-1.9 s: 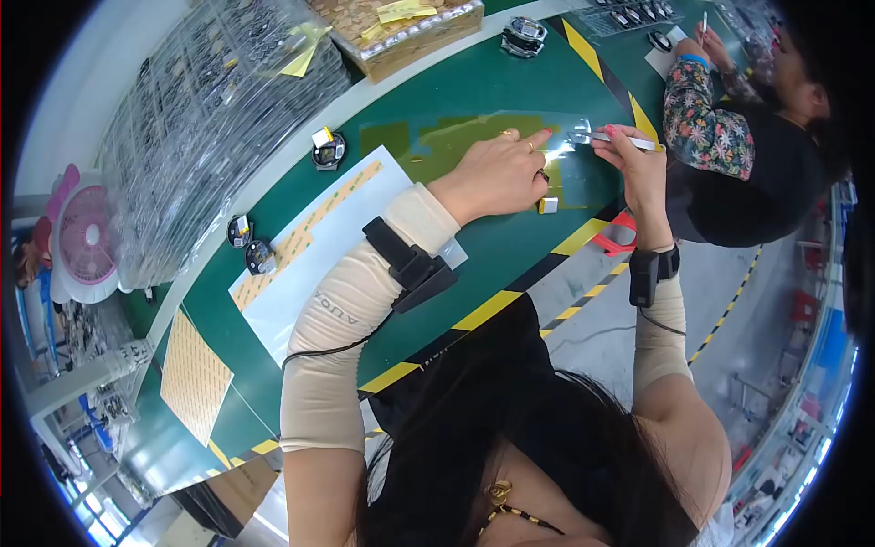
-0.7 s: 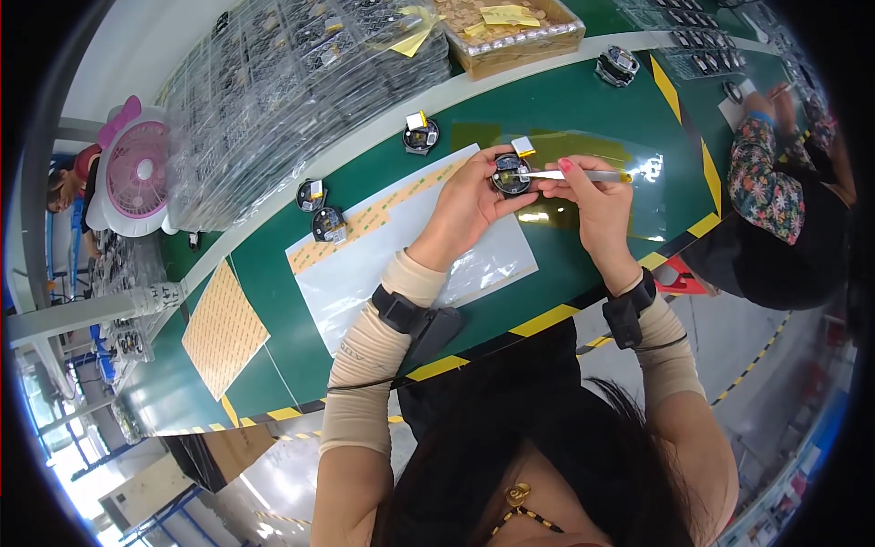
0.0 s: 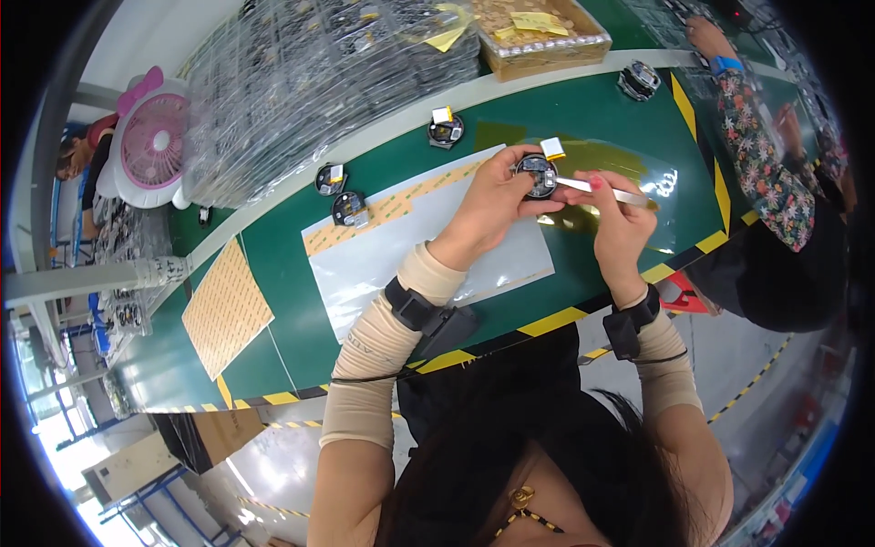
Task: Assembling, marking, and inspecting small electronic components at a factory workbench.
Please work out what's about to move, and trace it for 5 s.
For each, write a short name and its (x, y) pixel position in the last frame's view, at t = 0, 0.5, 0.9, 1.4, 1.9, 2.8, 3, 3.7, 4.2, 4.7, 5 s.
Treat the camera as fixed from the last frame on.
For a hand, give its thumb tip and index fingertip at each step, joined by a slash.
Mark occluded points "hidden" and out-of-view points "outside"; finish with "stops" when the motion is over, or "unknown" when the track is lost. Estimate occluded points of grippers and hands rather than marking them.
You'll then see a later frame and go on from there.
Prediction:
metal tweezers with yellow end: (602, 190) (599, 184) (597, 180) (563, 159) (534, 158) (532, 158) (530, 152) (519, 203) (503, 204) (490, 205) (505, 193)
round black watch module with battery: (536, 175) (506, 218) (511, 216) (507, 229) stops
round black watch module with battery: (446, 130) (446, 130) (446, 130) (452, 130) (461, 175) (459, 166) (461, 167) (462, 171) (472, 178) (479, 181) (478, 185)
left hand: (526, 170)/(536, 152) (499, 215)/(514, 199) (502, 214)/(507, 202) (457, 134)/(439, 112) (455, 150)/(480, 153) (442, 139)/(469, 140) (442, 142)/(471, 150) (447, 145)/(479, 151) (457, 150)/(485, 157) (470, 154)/(494, 161) (467, 154)/(493, 164)

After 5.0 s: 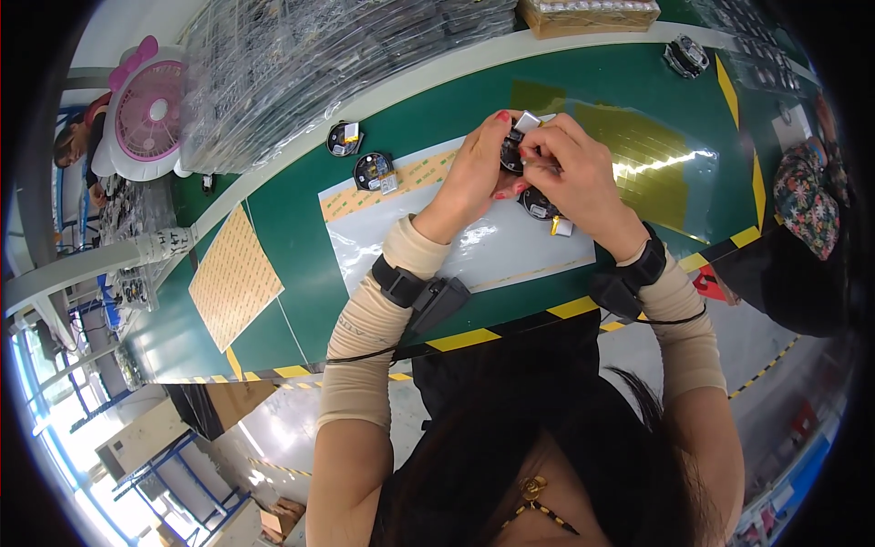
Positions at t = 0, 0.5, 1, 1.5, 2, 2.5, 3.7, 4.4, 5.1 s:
metal tweezers with yellow end: (541, 163) hidden hidden hidden outside hidden (731, 172) (701, 175) (693, 179)
round black watch module with battery: (513, 152) (515, 144) (514, 145) (515, 140) (504, 135) (500, 129) (646, 149) (643, 143) (532, 122)
left hand: (501, 116)/(529, 129) (506, 135)/(539, 118) (499, 123)/(531, 115) (497, 120)/(530, 114) (490, 117)/(524, 106) (485, 111)/(517, 105) (648, 128)/(664, 137) (636, 116)/(658, 122) (530, 120)/(533, 104)
right hand: (531, 157)/(531, 145) (530, 149)/(533, 139) (528, 151)/(528, 134) (542, 133)/(537, 122) outside outside (744, 168)/(732, 159) (702, 161)/(690, 149) (697, 169)/(687, 154)

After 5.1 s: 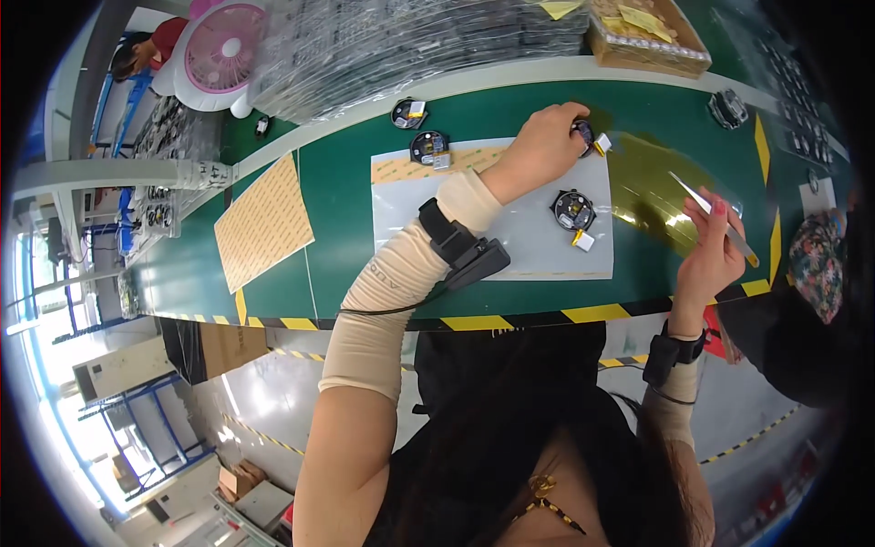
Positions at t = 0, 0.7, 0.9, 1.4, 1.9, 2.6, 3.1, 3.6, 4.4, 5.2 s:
metal tweezers with yellow end: (715, 216) (667, 183) (604, 160) (580, 177) (581, 158) (556, 224) (558, 220) (560, 226) (565, 215) (540, 215)
round black watch module with battery: (581, 137) (563, 137) stops
round black watch module with battery: (429, 148) (452, 130) (505, 144) (506, 156) (506, 162) (505, 167) (504, 167) (509, 170) stops
left hand: (580, 135)/(585, 122) (447, 132)/(449, 135) (488, 137)/(502, 131) (487, 139)/(513, 129) (489, 140)/(514, 132) (488, 142)/(515, 139) (489, 142)/(514, 137) (491, 146)/(515, 139) (491, 145)/(515, 139) (495, 145)/(523, 143)
right hand: (720, 207)/(713, 194) (662, 174)/(651, 159) (602, 154)/(590, 138) (564, 171)/(556, 158) (578, 147)/(559, 144) (535, 217)/(531, 202) (533, 216)/(529, 196) (533, 212)/(528, 197) (545, 208)/(537, 197) (547, 180)/(543, 161)

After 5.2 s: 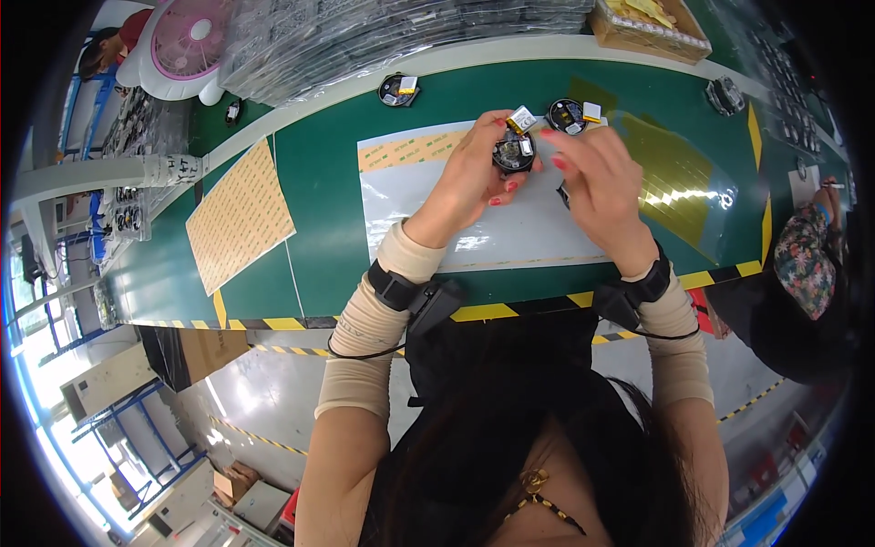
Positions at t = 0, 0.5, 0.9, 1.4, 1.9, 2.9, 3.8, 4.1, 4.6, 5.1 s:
metal tweezers with yellow end: (546, 198) (529, 198) (534, 190) (553, 181) (688, 40) hidden hidden (662, 73) (636, 109) (639, 134)
round black watch module with battery: (514, 152) (520, 163) (523, 159) (519, 162) (504, 141) (513, 141) (477, 127) (477, 116) (461, 116) (459, 116)
left hand: (497, 124)/(525, 123) (513, 125)/(541, 139) (509, 125)/(538, 134) (506, 129)/(538, 142) (491, 118)/(522, 122) (491, 112)/(517, 118) (465, 102)/(491, 104) (467, 94)/(491, 96) (450, 95)/(476, 90) (451, 101)/(470, 89)
right hand: (556, 161)/(554, 142) (540, 178)/(532, 170) (540, 173)/(538, 166) (536, 160)/(538, 154) (650, 26)/(637, 28) (634, 6)/(638, 4) outside (642, 52)/(626, 56) (627, 97)/(613, 93) (636, 122)/(623, 117)

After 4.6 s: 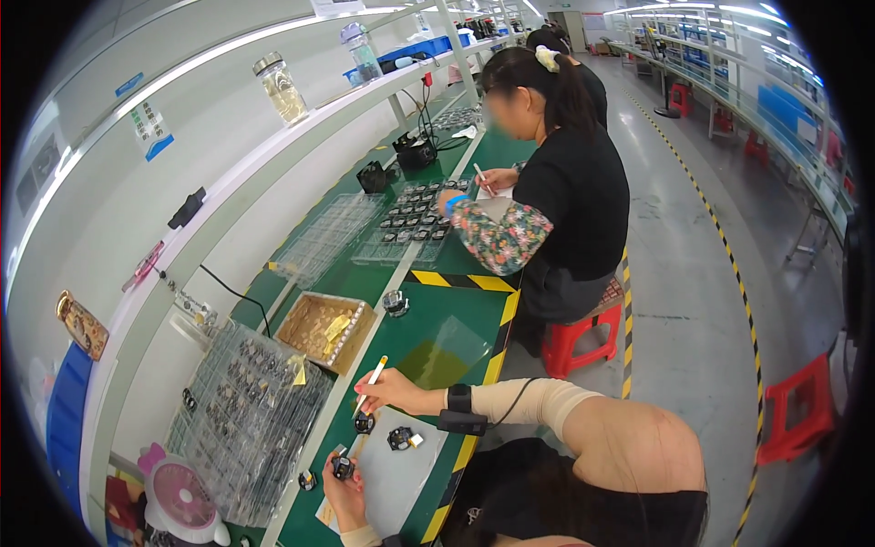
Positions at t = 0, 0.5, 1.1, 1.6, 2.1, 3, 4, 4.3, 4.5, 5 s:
metal tweezers with yellow end: (369, 386) (385, 389) (394, 388) (406, 380) (374, 430) (353, 427) (356, 442) (363, 451) (359, 451) (355, 447)
round black watch module with battery: (342, 468) (343, 469) (344, 477) (358, 484) (374, 491) (349, 471) stops
left hand: (327, 464)/(334, 452) (331, 466)/(333, 453) (339, 478)/(334, 464) (366, 485)/(369, 483) (372, 494)/(366, 494) (339, 472)/(345, 457) (346, 476)/(341, 458) (333, 474)/(336, 461) stops
right hand: (358, 389)/(358, 393) (375, 389)/(374, 393) (384, 385)/(383, 390) (397, 382)/(393, 385) (365, 431)/(365, 436) (346, 419)/(344, 420) (356, 449)/(350, 443) (360, 454)/(353, 451) (359, 457)/(351, 455) (352, 448)/(348, 450)

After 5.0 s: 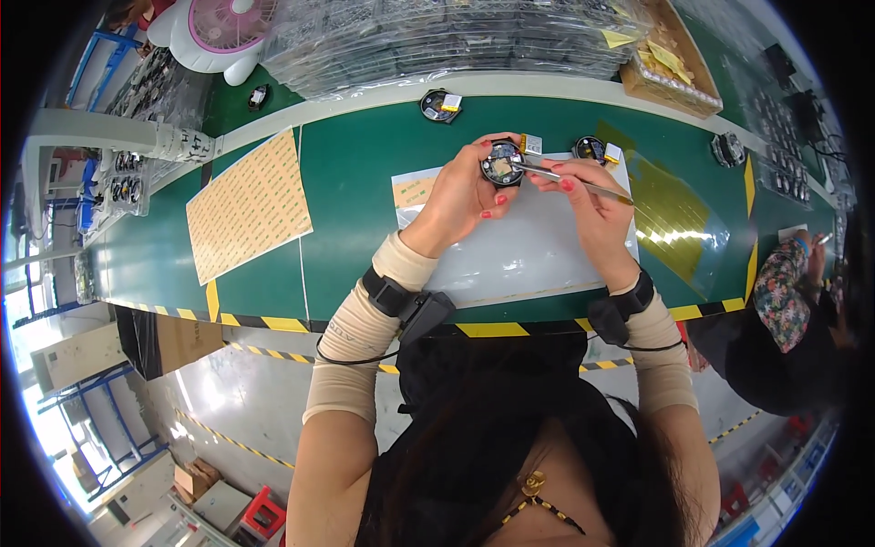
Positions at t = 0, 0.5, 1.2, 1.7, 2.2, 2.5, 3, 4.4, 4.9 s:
metal tweezers with yellow end: (571, 181) (577, 180) (712, 91) (646, 139) (546, 210) (541, 216) hidden hidden hidden
round black watch module with battery: (502, 163) (504, 168) (519, 172) (514, 182) (499, 169) (500, 170) (520, 170) (679, 144) (687, 149)
left hand: (486, 148)/(517, 142) (487, 151)/(521, 147) (497, 156)/(530, 147) (511, 164)/(521, 158) (493, 150)/(499, 142) (498, 158)/(499, 143) (510, 171)/(525, 145) (452, 204)/(458, 164) (446, 283)/(438, 233)
right hand: (570, 178)/(557, 167) (572, 178)/(556, 167) (696, 75)/(694, 64) (554, 180)/(540, 154) (537, 183)/(525, 164) (532, 186)/(521, 170) (537, 173)/(538, 153) (688, 152)/(701, 141) (669, 208)/(669, 192)

